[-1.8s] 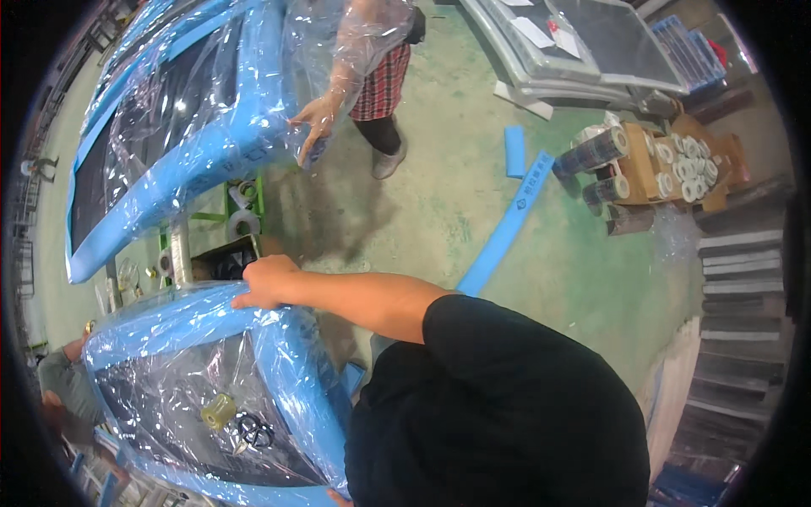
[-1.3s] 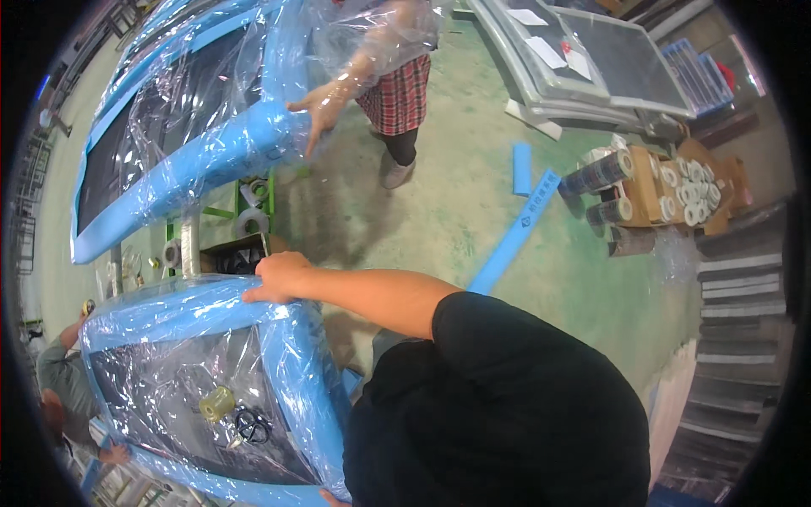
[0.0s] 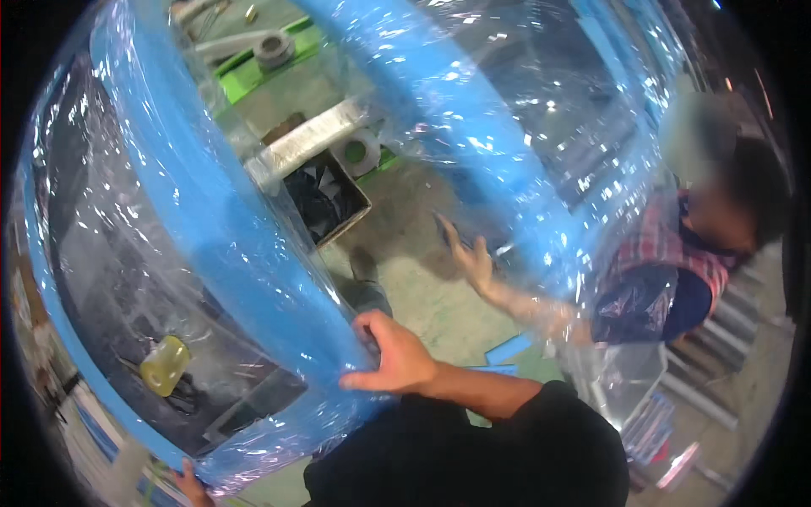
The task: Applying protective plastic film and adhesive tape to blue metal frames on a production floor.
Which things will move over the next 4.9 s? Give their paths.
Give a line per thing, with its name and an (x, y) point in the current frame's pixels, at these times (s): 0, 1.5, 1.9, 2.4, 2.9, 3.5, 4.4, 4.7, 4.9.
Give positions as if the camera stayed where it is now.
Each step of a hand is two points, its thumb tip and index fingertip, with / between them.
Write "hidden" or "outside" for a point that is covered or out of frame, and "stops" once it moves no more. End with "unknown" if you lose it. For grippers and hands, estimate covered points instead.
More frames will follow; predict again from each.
wide yellow packing tape roll: hidden (419, 107) (412, 175) (449, 338) (402, 349) (390, 345) (238, 436) (237, 438) (232, 422)
left hand: (181, 456)/(171, 452) (184, 484)/(174, 477) (186, 478)/(179, 474) (185, 453)/(176, 449) (188, 446)/(180, 442) (188, 445)/(172, 447) (184, 431)/(165, 420) (185, 440)/(168, 431) (187, 434)/(167, 432)
right hand: (348, 379)/(363, 329) (378, 131)/(387, 126) (405, 179)/(414, 180) (433, 364)/(440, 343) (390, 372)/(396, 362) (382, 364)/(399, 352) (277, 434)/(254, 439) (270, 441)/(260, 442) (255, 423)/(250, 419)

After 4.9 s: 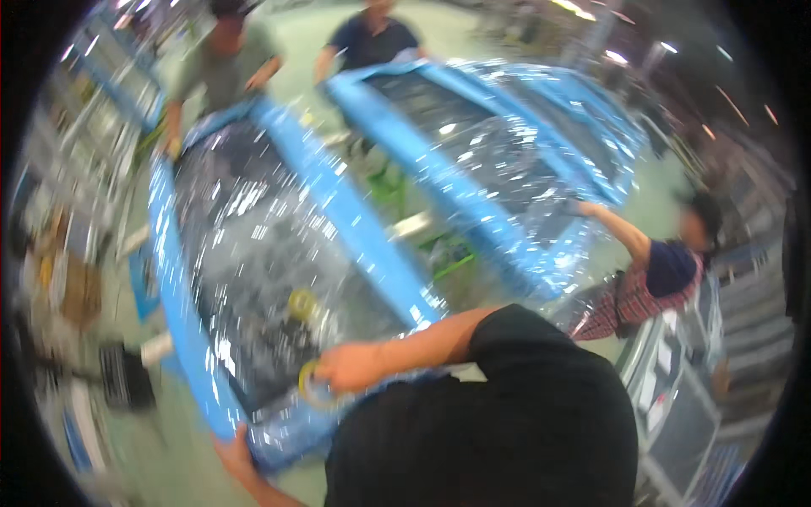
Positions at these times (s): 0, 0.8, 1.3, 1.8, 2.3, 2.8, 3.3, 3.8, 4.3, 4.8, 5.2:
wide yellow packing tape roll: (322, 384) (286, 367) (271, 421) (275, 423) (285, 427) (302, 433) (283, 439) (278, 427) stops
left hand: (241, 424)/(214, 422) (244, 421)/(216, 428) (232, 418)/(208, 428) (250, 430)/(252, 429) (274, 449)/(275, 451) (295, 451)/(280, 446) (263, 453)/(264, 452) (252, 433)/(256, 437) (258, 432)/(260, 435) (247, 437)/(251, 442) (241, 448)/(246, 450)
right hand: (344, 387)/(341, 383) (312, 396)/(302, 386) (279, 426)/(283, 424) (291, 434)/(289, 424) (289, 417)/(274, 413) (292, 421)/(292, 426) (315, 442)/(289, 434) (300, 425)/(293, 422) (285, 426)/(287, 426) (306, 433)/(292, 424) (285, 407)/(264, 395)

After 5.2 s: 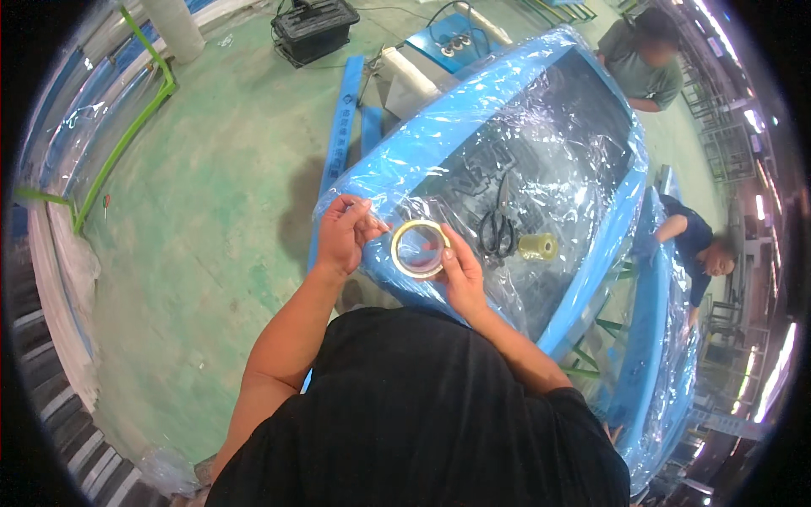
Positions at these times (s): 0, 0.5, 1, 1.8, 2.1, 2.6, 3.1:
wide yellow packing tape roll: (419, 248) (406, 250) (418, 239) (431, 259) (441, 270) (428, 245) (419, 236)
left hand: (366, 201)/(364, 207) (366, 198)/(368, 204) (386, 209)/(383, 202) (368, 196)/(363, 195) (358, 178)/(355, 178) (328, 141)/(325, 140) (341, 181)/(346, 179)
right hand: (448, 252)/(447, 223) (432, 249)/(419, 238) (423, 262)/(420, 257) (444, 261)/(440, 255) (435, 264)/(435, 257) (437, 252)/(439, 228) (429, 244)/(432, 219)

